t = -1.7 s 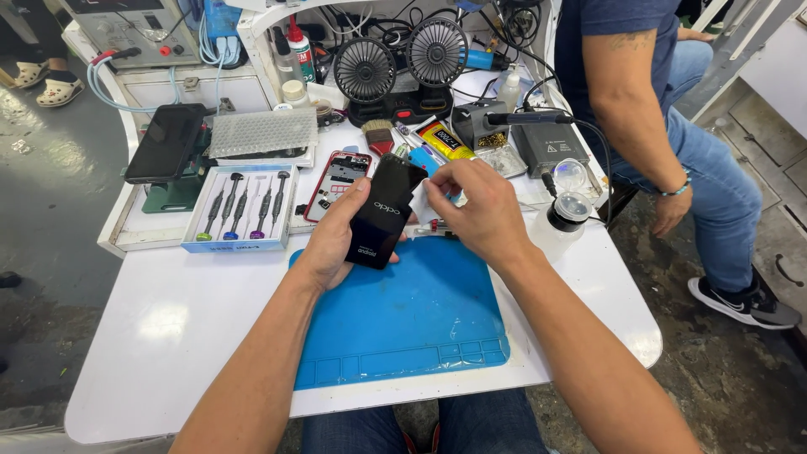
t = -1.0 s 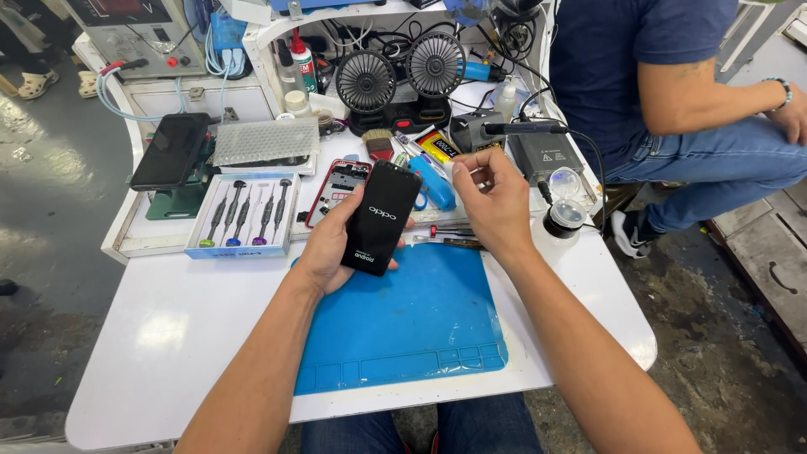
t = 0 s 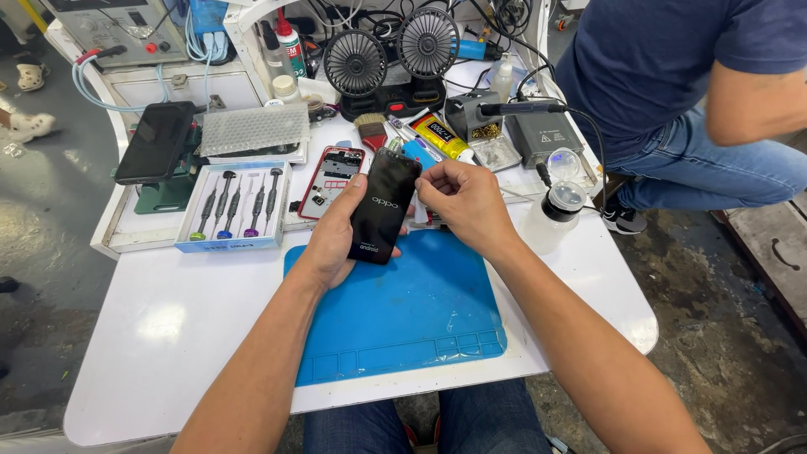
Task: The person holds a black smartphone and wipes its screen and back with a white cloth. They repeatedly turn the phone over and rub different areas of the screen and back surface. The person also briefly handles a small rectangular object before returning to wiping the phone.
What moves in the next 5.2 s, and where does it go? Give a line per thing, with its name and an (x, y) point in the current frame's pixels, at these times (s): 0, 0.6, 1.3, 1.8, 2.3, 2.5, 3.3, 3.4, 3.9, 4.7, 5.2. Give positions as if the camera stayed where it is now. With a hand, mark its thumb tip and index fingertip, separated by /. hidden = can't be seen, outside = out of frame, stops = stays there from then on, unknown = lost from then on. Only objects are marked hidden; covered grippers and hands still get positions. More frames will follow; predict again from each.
black Oppo smartphone: (383, 207) (383, 204) (375, 205) (375, 203) (370, 201) (370, 200) (378, 207) (377, 207) (372, 205) (365, 196) (351, 188)
small white wiping cloth: (420, 202) (420, 200) (405, 186) (415, 174) (433, 169) (424, 166) (422, 203) (414, 177) (406, 193) (419, 203) (380, 220)
left hand: (369, 176)/(397, 183) (370, 176)/(398, 184) (356, 174)/(386, 185) (360, 173)/(389, 185) (351, 168)/(389, 185) (350, 169)/(388, 185) (362, 175)/(398, 196) (364, 175)/(397, 195) (356, 174)/(389, 191) (346, 166)/(380, 185) (328, 160)/(360, 166)
right hand: (415, 182)/(417, 186) (419, 182)/(418, 182) (410, 185)/(407, 180) (419, 173)/(418, 169) (438, 151)/(436, 149) (428, 159)/(425, 153) (414, 180)/(414, 175) (416, 176)/(416, 173) (408, 192)/(406, 187) (414, 177)/(411, 176) (385, 212)/(376, 204)

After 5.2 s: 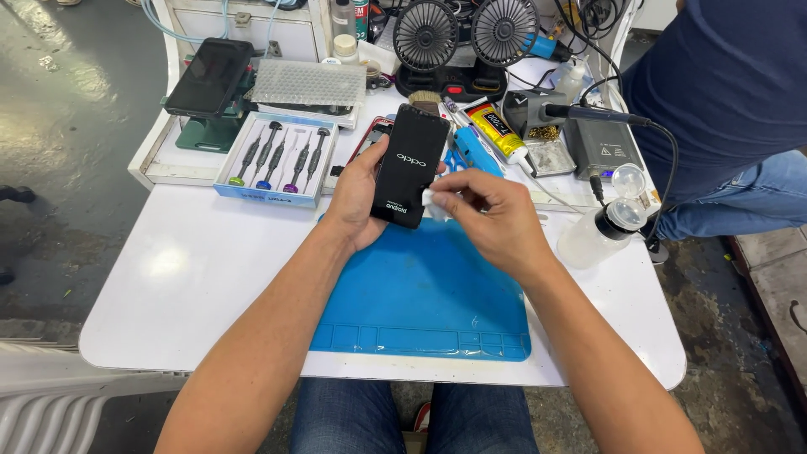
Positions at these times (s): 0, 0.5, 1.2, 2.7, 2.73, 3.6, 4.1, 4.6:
black Oppo smartphone: (410, 166) (417, 174) (412, 171) (426, 191) (426, 189) (423, 174) (437, 214) (433, 179)
small white wiping cloth: (434, 204) (428, 210) (422, 220) (511, 139) (513, 138) (398, 222) (429, 182) (404, 215)
left hand: (394, 133)/(423, 146) (395, 147)/(422, 156) (396, 139)/(430, 151) (421, 152)/(447, 176) (421, 152)/(447, 176) (376, 138)/(434, 150) (396, 155)/(465, 171) (375, 138)/(438, 158)
right hand: (440, 197)/(434, 187) (431, 197)/(431, 197) (429, 213)/(423, 206) (519, 141)/(517, 141) (521, 141)/(519, 141) (405, 219)/(403, 219) (431, 181)/(435, 182) (407, 212)/(413, 212)

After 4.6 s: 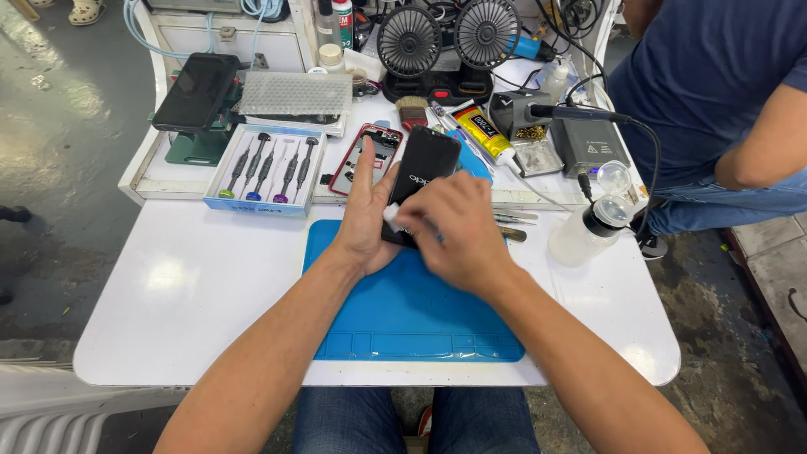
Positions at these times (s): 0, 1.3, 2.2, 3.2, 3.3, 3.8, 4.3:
black Oppo smartphone: (420, 180) (401, 177) (418, 181) (390, 165) (380, 161) (408, 171) (429, 192)
small white wiping cloth: (392, 217) (420, 180) (390, 225) (385, 216) (410, 205) (390, 211) (437, 175)
left hand: (360, 142)/(424, 160) (365, 134)/(416, 152) (397, 163)/(430, 170) (357, 146)/(402, 139) (346, 145)/(393, 134) (376, 152)/(424, 147) (407, 169)/(430, 170)
right hand: (395, 214)/(401, 214) (427, 187)/(426, 170) (391, 221)/(396, 223) (385, 218)/(390, 216) (410, 199)/(414, 202) (390, 213)/(396, 216) (433, 165)/(442, 173)

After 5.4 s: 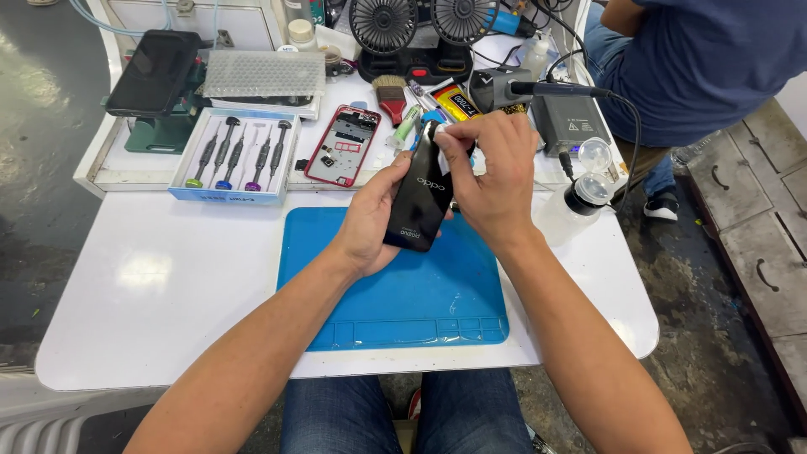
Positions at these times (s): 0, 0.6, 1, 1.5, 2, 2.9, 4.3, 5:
black Oppo smartphone: (424, 188) (393, 159) (411, 177) (373, 150) (413, 184) (414, 176) (428, 190) (385, 169)
small white wiping cloth: (441, 141) (397, 184) (449, 139) (387, 201) (452, 141) hidden hidden hidden
left hand: (408, 158)/(431, 167) (365, 136)/(399, 135) (394, 147)/(420, 157) (342, 126)/(387, 123) (401, 153)/(426, 164) (380, 139)/(423, 161) (403, 156)/(448, 167) (357, 133)/(404, 145)
right hand: (438, 130)/(445, 132) (400, 186)/(402, 185) (450, 137)/(455, 140) (390, 211)/(390, 209) (455, 139)/(457, 144) (379, 207)/(385, 206) (492, 187)/(473, 180) (425, 166)/(414, 158)

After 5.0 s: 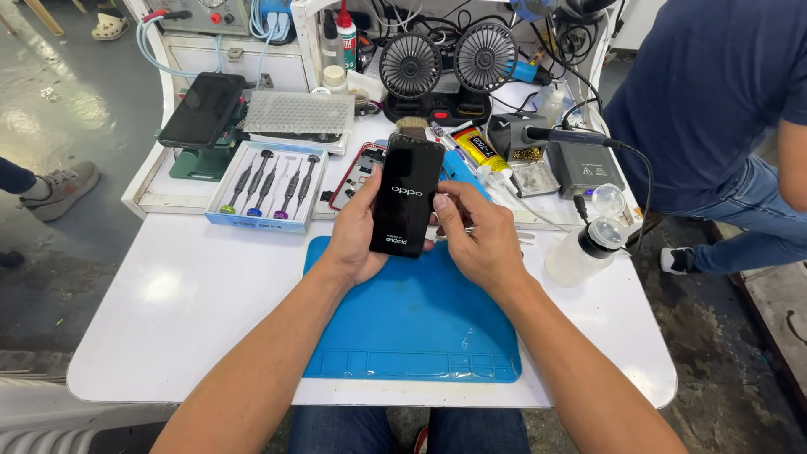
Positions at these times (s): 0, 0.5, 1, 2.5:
black Oppo smartphone: (406, 197) (414, 199) (434, 192) (446, 196)
left hand: (382, 163)/(424, 176) (389, 160)/(433, 179) (456, 216)/(431, 170) (453, 227)/(454, 179)
right hand: (444, 196)/(433, 188) (445, 197)/(437, 194) (533, 164)/(461, 176) (461, 182)/(455, 169)

